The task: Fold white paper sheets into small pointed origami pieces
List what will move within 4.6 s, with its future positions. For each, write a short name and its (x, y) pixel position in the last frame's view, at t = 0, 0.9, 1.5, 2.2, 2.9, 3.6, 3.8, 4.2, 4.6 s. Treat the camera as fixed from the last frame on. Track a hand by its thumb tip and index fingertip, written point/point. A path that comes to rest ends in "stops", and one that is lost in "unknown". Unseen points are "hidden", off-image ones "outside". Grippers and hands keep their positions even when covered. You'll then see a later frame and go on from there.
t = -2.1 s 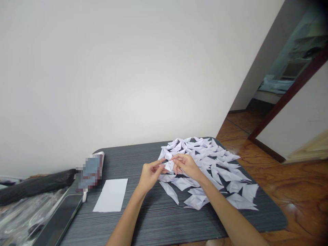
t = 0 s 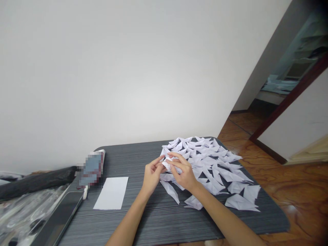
left hand: (165, 163)/(165, 155) (174, 170)/(173, 169) (166, 163)/(170, 170) (167, 167)/(171, 161) (165, 166)/(167, 161) (167, 166)/(169, 167) (166, 167)/(169, 168) (165, 166)/(168, 167) (168, 167)/(171, 167)
right hand: (171, 165)/(164, 162) (171, 161)/(170, 165) (168, 164)/(167, 165) (169, 166)/(165, 165) (169, 166)/(165, 161) (171, 166)/(169, 168) stops

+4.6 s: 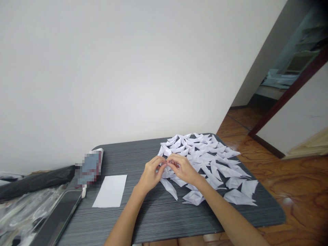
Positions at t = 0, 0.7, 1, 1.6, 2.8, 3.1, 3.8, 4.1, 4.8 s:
left hand: (165, 165)/(168, 165) (163, 164)/(167, 164) (163, 163)/(167, 162) (164, 166)/(167, 165) (164, 170)/(169, 163) (164, 169)/(168, 166) (164, 168)/(169, 162) (168, 174)/(169, 165) (167, 171)/(167, 168)
right hand: (169, 164)/(167, 167) (172, 160)/(169, 163) (170, 162)/(165, 158) (172, 165)/(168, 170) stops

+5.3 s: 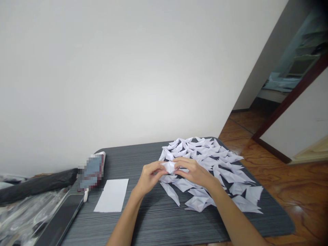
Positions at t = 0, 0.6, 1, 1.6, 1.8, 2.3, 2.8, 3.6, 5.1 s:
left hand: (167, 172)/(167, 173) (168, 173)/(170, 172) (168, 170)/(171, 165) (169, 170)/(158, 152) (169, 169)/(160, 151) (167, 170)/(170, 169) (167, 167)/(160, 156) (164, 164)/(170, 164) (160, 163)/(163, 167)
right hand: (175, 172)/(173, 171) (175, 171)/(173, 173) (172, 169)/(169, 169) (173, 168)/(172, 170) (174, 167)/(172, 168) (173, 170)/(168, 170) (171, 167)/(172, 163) (173, 165)/(167, 165) (174, 163)/(172, 166)

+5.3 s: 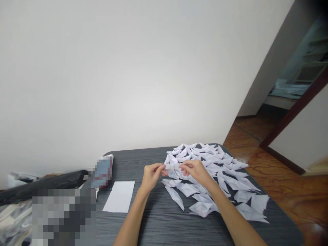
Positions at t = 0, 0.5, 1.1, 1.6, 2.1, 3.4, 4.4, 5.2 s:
folded white origami boat: (172, 167) (170, 175) (172, 185) (172, 185) (172, 185) hidden hidden hidden
white paper sheet: (120, 197) (120, 197) (120, 197) (122, 197) (117, 196) (174, 174) (175, 180) (176, 184)
left hand: (164, 166)/(167, 169) (159, 178)/(161, 179) (162, 178)/(163, 182) (118, 217)/(125, 190) (115, 207)/(115, 208) (170, 171)/(170, 167) (172, 170)/(173, 168) (170, 170)/(172, 169)
right hand: (181, 165)/(180, 171) (184, 180)/(180, 178) (249, 215)/(238, 207) (270, 228)/(256, 215) (267, 233)/(255, 221) (178, 168)/(172, 165) (176, 170)/(174, 171) (175, 167)/(176, 170)

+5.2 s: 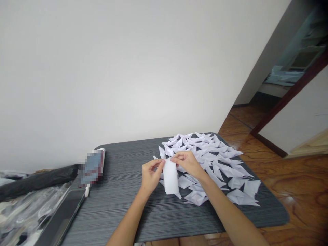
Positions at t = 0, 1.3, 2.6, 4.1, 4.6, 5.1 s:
white paper sheet: (171, 176) (163, 169) (166, 164) (169, 167) (169, 165) (172, 168)
left hand: (165, 162)/(166, 162) (158, 162)/(163, 154) (161, 163)/(163, 164) (167, 166)/(167, 164) (165, 164)/(166, 171) (165, 167)/(166, 176)
right hand: (170, 159)/(170, 162) (165, 169)/(171, 176) (166, 164)/(167, 171) (168, 160)/(167, 163) (170, 157)/(169, 160) (172, 155)/(173, 165)

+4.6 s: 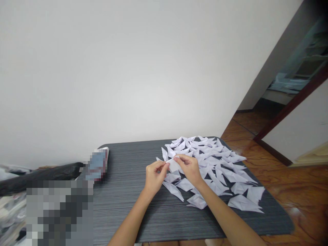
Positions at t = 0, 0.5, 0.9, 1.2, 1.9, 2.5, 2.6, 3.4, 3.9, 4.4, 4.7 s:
white paper sheet: (173, 166) (176, 169) (172, 167) (168, 178) (167, 171) (176, 170) (176, 171) (174, 165) (174, 166) (169, 165) (172, 168)
left hand: (169, 164)/(170, 172) (170, 167)/(170, 176) (166, 164)/(165, 173) (168, 167)/(162, 178) (161, 160)/(164, 165) (170, 171)/(173, 160) (171, 173)/(173, 162) (168, 165)/(168, 164) (168, 165)/(169, 162) (166, 162)/(166, 160) (168, 165)/(170, 161)
right hand: (174, 158)/(173, 162) (176, 157)/(177, 166) (173, 160)/(175, 169) (169, 170)/(173, 178) (171, 164)/(178, 174) (175, 160)/(179, 168) (175, 161)/(180, 168) (174, 159)/(178, 162) (173, 159)/(179, 159) (170, 164)/(166, 157) (170, 166)/(169, 149)

